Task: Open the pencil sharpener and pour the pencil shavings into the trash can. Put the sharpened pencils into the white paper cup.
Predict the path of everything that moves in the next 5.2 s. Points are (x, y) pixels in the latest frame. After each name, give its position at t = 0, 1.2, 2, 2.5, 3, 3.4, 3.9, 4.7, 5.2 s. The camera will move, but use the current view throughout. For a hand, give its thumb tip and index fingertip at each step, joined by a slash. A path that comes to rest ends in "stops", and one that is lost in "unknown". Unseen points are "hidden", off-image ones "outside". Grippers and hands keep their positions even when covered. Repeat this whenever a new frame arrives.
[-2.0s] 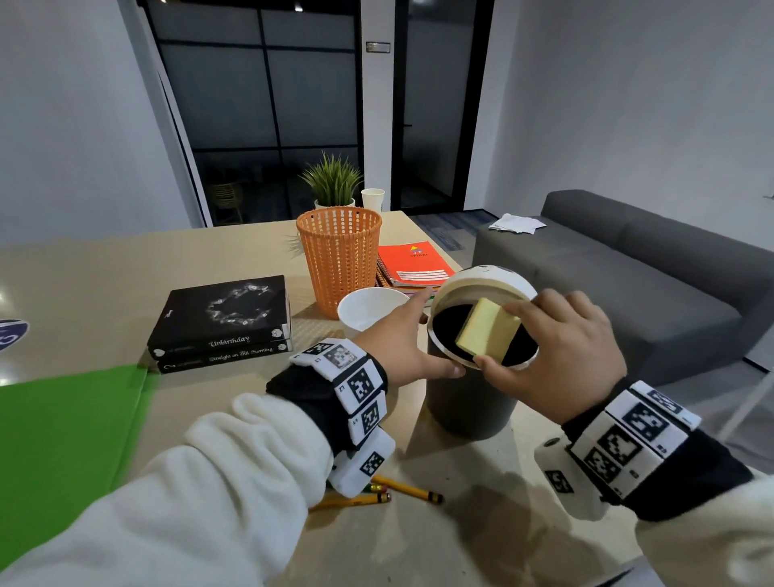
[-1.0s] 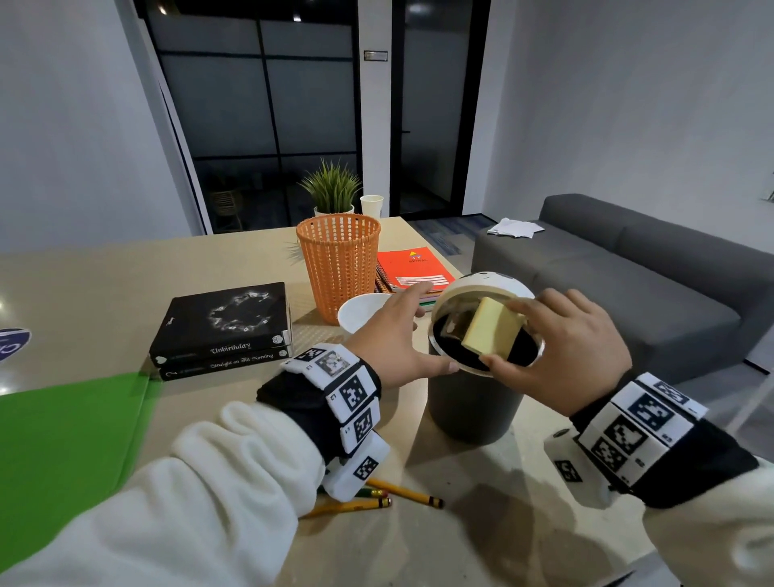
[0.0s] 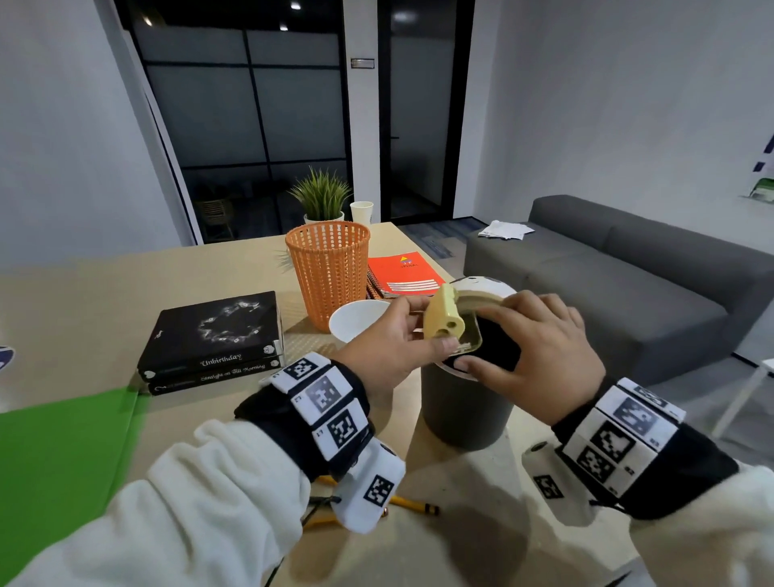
yellow pencil sharpener: (450, 320) (439, 352) (427, 352) (421, 341) (466, 323) (469, 339) (427, 330) (237, 444) (221, 463)
yellow pencil: (403, 502) (403, 502) (403, 502) (403, 502) (403, 502) (403, 502) (403, 502) (403, 502) (367, 482)
left hand: (464, 343)/(445, 304) (427, 370)/(456, 334) (410, 393)/(423, 321) (439, 379)/(430, 317) (473, 364)/(475, 285) (441, 355)/(454, 304) (451, 351)/(443, 311) (248, 435)/(253, 416) (246, 449)/(241, 431)
right hand: (459, 360)/(471, 319) (447, 370)/(439, 320) (459, 362)/(447, 326) (451, 349)/(436, 303) (455, 346)/(462, 277) (458, 368)/(452, 310) (432, 370)/(425, 291) (328, 465)/(329, 443) (346, 477)/(358, 471)

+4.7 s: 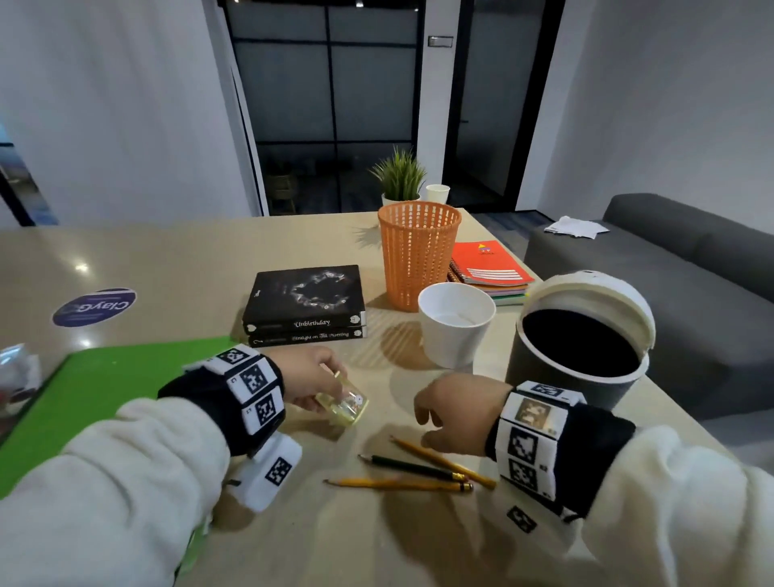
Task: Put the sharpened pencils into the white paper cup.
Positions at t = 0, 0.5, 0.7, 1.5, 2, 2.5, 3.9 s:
yellow pencil sharpener: (345, 401) (331, 415) (333, 414) (326, 412) stops
yellow pencil: (443, 461) (440, 458) (436, 449) (431, 406) (447, 413) (405, 423) (340, 406)
yellow pencil: (399, 484) (399, 484) (399, 484) (397, 484) (388, 457) (382, 421) (328, 412)
dark green pencil: (414, 467) (414, 467) (414, 467) (414, 467) (414, 467) (414, 467) (396, 458)
left hand: (343, 395)/(346, 379) (338, 408)/(333, 391) (339, 409)/(337, 393) (339, 485)/(346, 462) (343, 442)/(345, 435) (362, 374)/(360, 368) (322, 367)/(321, 362)
right hand: (421, 434)/(418, 415) (430, 449)/(439, 445) (427, 449)/(440, 441) (391, 398)/(387, 388) (411, 403)/(409, 390) (382, 419)/(384, 412) (398, 466)/(406, 451)

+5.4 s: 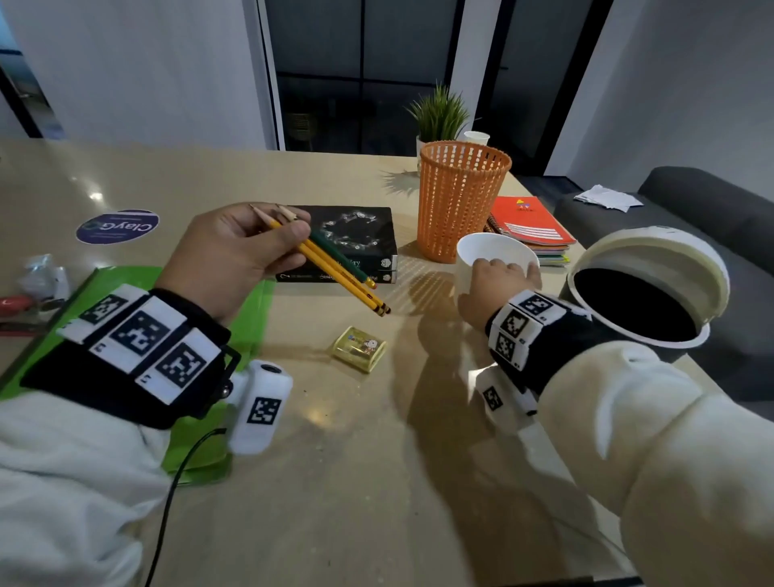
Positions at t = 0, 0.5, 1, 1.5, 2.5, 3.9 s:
yellow pencil sharpener: (359, 349) (359, 349) (359, 349) (359, 349) (362, 314) (342, 317)
yellow pencil: (333, 265) (348, 229) (396, 278) (398, 293) (427, 247) (449, 235)
yellow pencil: (322, 260) (342, 232) (394, 280) (395, 295) (416, 246) (435, 238)
dark green pencil: (329, 248) (350, 215) (404, 271) (400, 281) hidden hidden
white paper cup: (492, 266) (459, 300) (433, 321) (432, 320) (422, 273) (439, 266)
left hand: (305, 224)/(312, 218) (325, 191)/(332, 186) (404, 250)/(407, 248) (380, 330)/(374, 292) (360, 339)/(359, 304) (335, 325)/(333, 297)
right hand: (466, 294)/(479, 269) (460, 309)/(438, 303) (440, 341)/(436, 337) (437, 339)/(433, 338) (419, 276)/(417, 279) (438, 268)/(434, 266)

